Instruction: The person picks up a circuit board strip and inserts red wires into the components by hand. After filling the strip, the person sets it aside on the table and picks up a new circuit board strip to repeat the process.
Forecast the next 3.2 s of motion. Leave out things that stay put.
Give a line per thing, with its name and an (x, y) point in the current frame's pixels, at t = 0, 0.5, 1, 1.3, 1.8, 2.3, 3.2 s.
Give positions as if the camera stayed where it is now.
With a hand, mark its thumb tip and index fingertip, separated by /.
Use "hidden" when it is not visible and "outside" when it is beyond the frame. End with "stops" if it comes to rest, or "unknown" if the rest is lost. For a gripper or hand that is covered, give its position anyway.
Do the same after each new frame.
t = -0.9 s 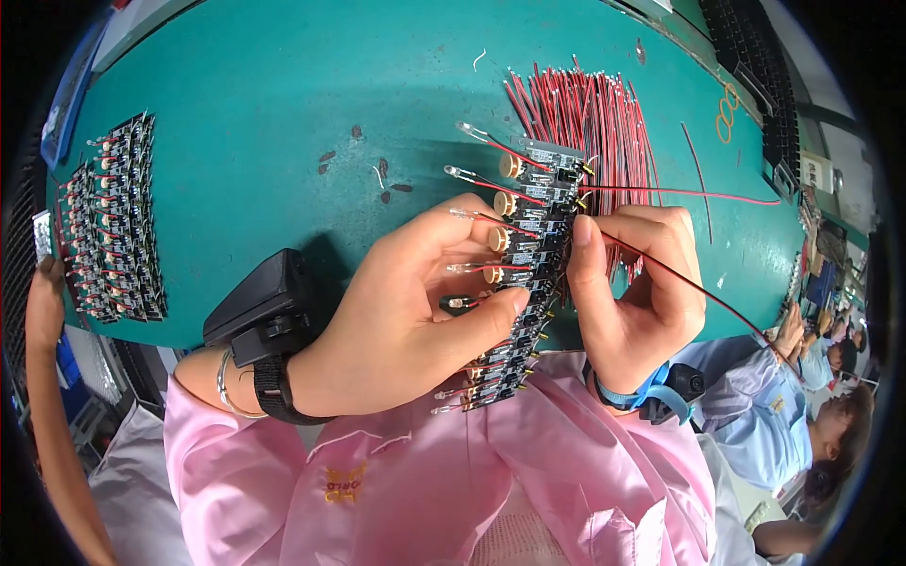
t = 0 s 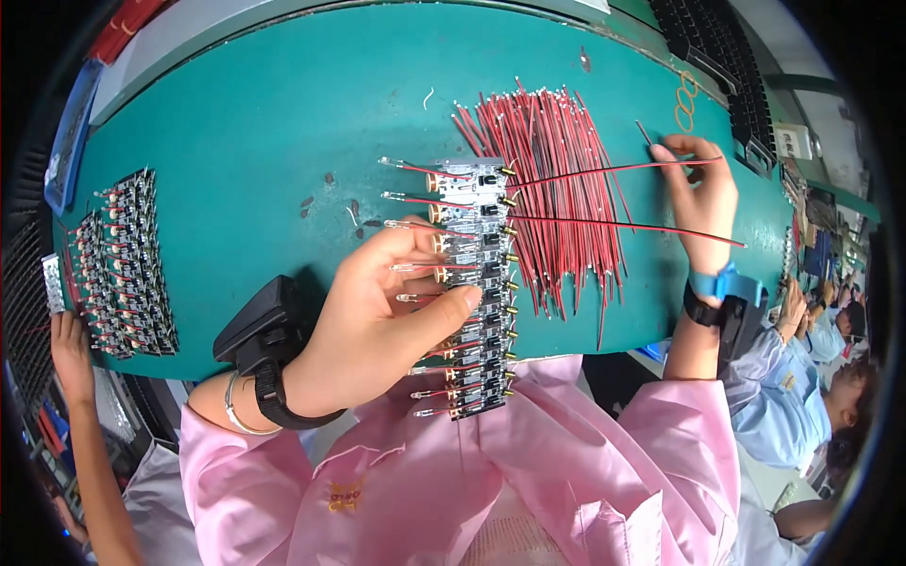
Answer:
red and black wire: (658, 158) (687, 235) (702, 249) (712, 256) (729, 257) (637, 287) (679, 287)
left hand: (473, 300)/(464, 260) (465, 295)/(458, 251) (462, 289)/(448, 244) (457, 289)/(442, 246) (463, 291)/(449, 245) (461, 292)/(448, 244) (446, 288)/(425, 227)
right hand: (672, 153)/(676, 151) (706, 213)/(720, 188) (715, 249)/(727, 239) (720, 268)/(735, 261) (734, 276)/(747, 271) (628, 327)/(628, 323) (674, 295)/(676, 285)

